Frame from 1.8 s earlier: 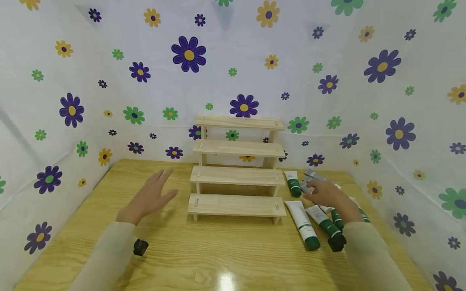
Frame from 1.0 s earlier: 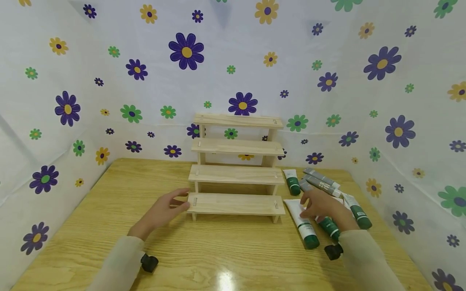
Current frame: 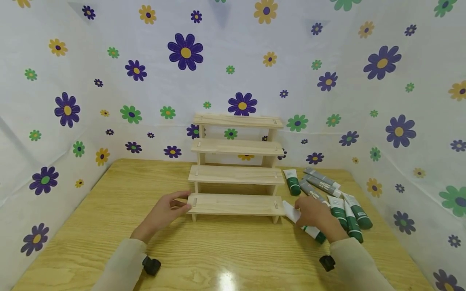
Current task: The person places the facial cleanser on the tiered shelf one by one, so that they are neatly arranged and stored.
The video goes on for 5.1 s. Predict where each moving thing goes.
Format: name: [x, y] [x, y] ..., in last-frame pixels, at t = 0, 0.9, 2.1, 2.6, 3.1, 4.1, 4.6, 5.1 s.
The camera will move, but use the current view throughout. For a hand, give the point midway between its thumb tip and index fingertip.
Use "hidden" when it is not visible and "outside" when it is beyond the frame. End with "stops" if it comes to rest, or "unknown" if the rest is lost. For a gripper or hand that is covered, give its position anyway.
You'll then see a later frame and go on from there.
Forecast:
tall white tube with green cap: [304, 223] [305, 219] [308, 215] [307, 215] [303, 191] [288, 140] [268, 112] [254, 97]
right hand: [295, 214] [298, 212] [302, 209] [301, 209] [304, 194] [286, 134] [268, 108] [256, 95]

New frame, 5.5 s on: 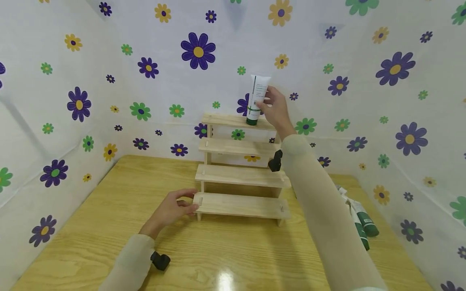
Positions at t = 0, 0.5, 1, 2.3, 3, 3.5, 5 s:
right hand: [260, 96] [258, 94] [265, 97] [298, 150] [304, 177] [302, 181] [298, 180]

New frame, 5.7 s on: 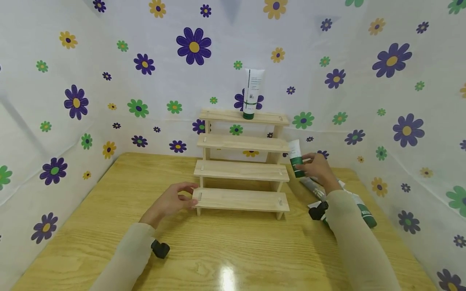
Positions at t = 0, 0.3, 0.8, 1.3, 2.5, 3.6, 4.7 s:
short green and white tube: [296, 158] [298, 153] [300, 143] [295, 132] [255, 122] [234, 124] [233, 125]
right hand: [298, 161] [300, 156] [302, 147] [298, 137] [259, 128] [238, 129] [237, 129]

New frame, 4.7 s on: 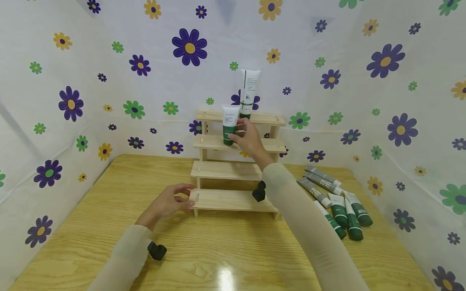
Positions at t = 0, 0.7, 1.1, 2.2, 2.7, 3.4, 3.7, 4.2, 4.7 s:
short green and white tube: [331, 221] [331, 221] [331, 221] [331, 221] [331, 221] [331, 221] [325, 221] [325, 220] [321, 219]
right hand: [233, 130] [251, 129] [273, 134] [304, 176] [316, 196] [325, 210] [326, 213] [325, 215] [321, 215]

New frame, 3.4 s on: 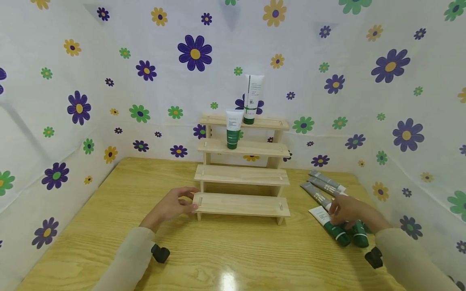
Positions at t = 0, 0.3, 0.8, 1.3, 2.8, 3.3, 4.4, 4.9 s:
short green and white tube: [330, 226] [330, 226] [328, 225] [325, 224] [301, 155] [290, 141] [266, 132] [266, 132]
right hand: [330, 215] [331, 218] [329, 220] [325, 220] [303, 155] [292, 141] [269, 133] [269, 134]

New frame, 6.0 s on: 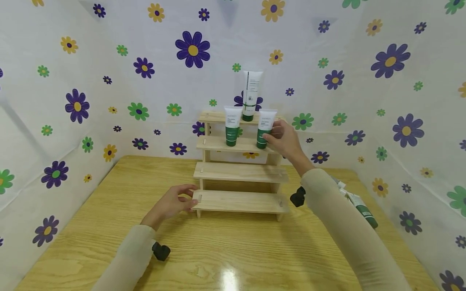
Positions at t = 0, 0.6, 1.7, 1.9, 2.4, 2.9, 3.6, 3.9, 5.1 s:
grey tube with white cap: [317, 193] [317, 193] [317, 193] [317, 193] [317, 193] [316, 193] [317, 194] [317, 185] [301, 153]
right hand: [268, 131] [291, 139] [318, 173] [322, 179] [322, 189] [321, 194] [320, 194] [320, 188] [301, 158]

